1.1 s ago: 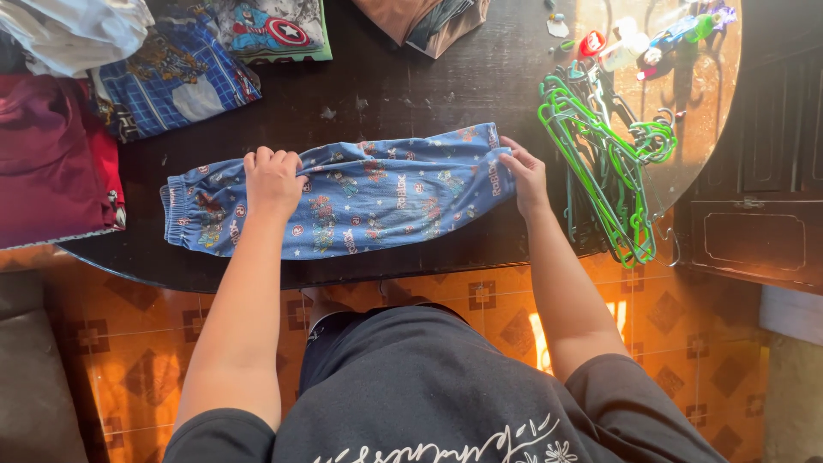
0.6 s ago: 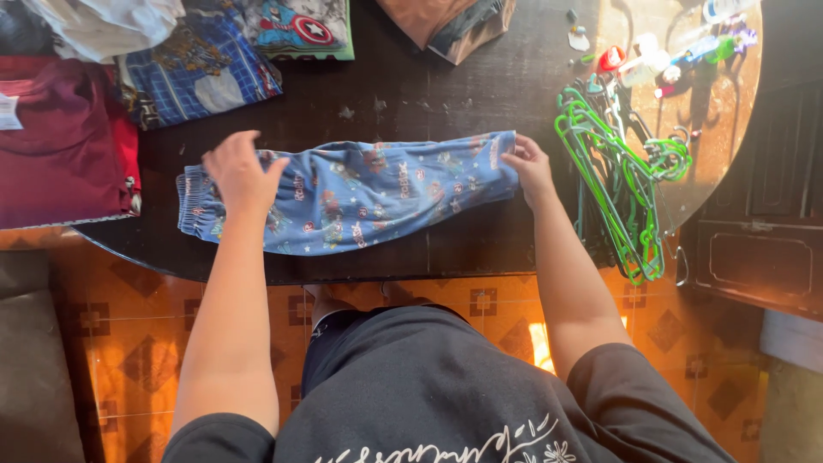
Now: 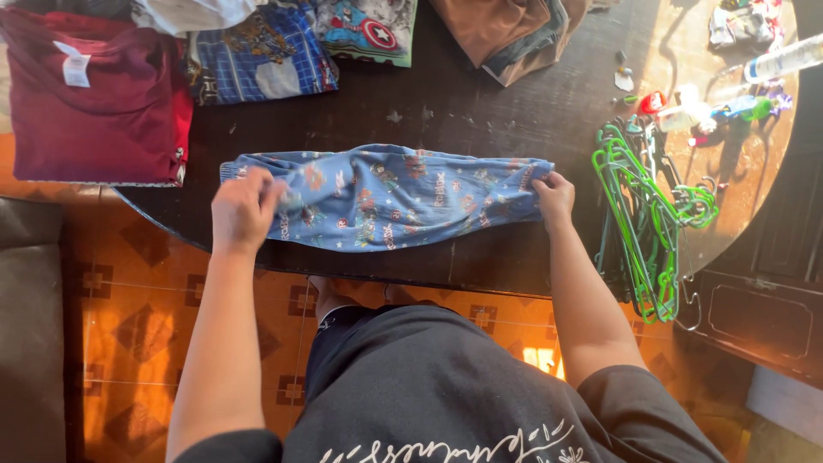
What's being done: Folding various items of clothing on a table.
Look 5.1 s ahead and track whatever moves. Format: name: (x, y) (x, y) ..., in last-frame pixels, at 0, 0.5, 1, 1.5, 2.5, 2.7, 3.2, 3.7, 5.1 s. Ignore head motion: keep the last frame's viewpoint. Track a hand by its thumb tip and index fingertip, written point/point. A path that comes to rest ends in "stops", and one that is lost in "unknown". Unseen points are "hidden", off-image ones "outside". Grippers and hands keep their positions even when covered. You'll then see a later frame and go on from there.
blue printed pajama pants: (379, 197) (378, 199) (384, 178) (372, 190) (382, 193) (382, 195) (372, 191) (381, 188) (345, 184)
left hand: (277, 179)/(264, 180) (244, 173)/(207, 163) (204, 153)/(190, 160) (287, 163)/(278, 145) (428, 233)/(434, 183) (431, 245)/(437, 181) (414, 206)/(408, 164) (452, 225)/(444, 199) (330, 214)/(329, 200)
right hand: (532, 180)/(534, 176) (537, 165)/(552, 161) (588, 166)/(587, 169) (516, 180)/(538, 162) (561, 221)/(558, 221) (553, 234)/(563, 228) (504, 205)/(532, 178) (531, 191)/(539, 189) (438, 191)/(468, 172)

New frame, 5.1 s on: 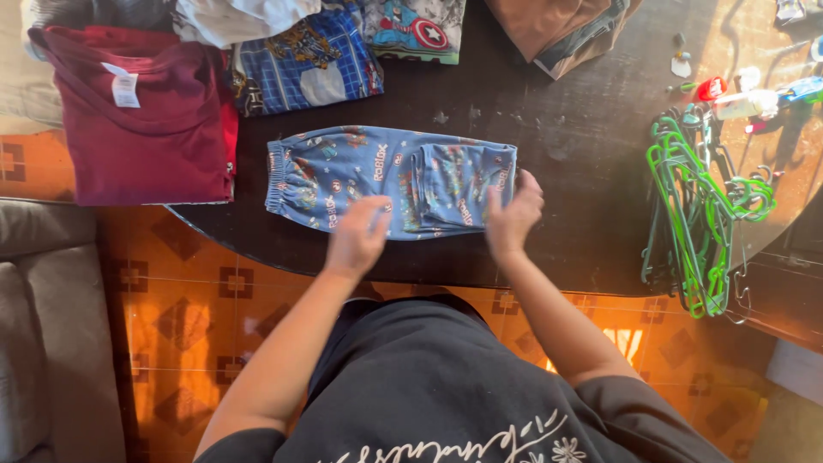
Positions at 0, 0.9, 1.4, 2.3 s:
blue printed pajama pants: (392, 181) (360, 185) (362, 180) (396, 182)
left hand: (387, 216)/(386, 202) (373, 185)/(358, 156) (310, 187)/(265, 165) (396, 189)/(405, 163)
right hand: (489, 189)/(522, 170) (380, 198)/(386, 154) (345, 214)/(343, 169) (364, 200)/(358, 176)

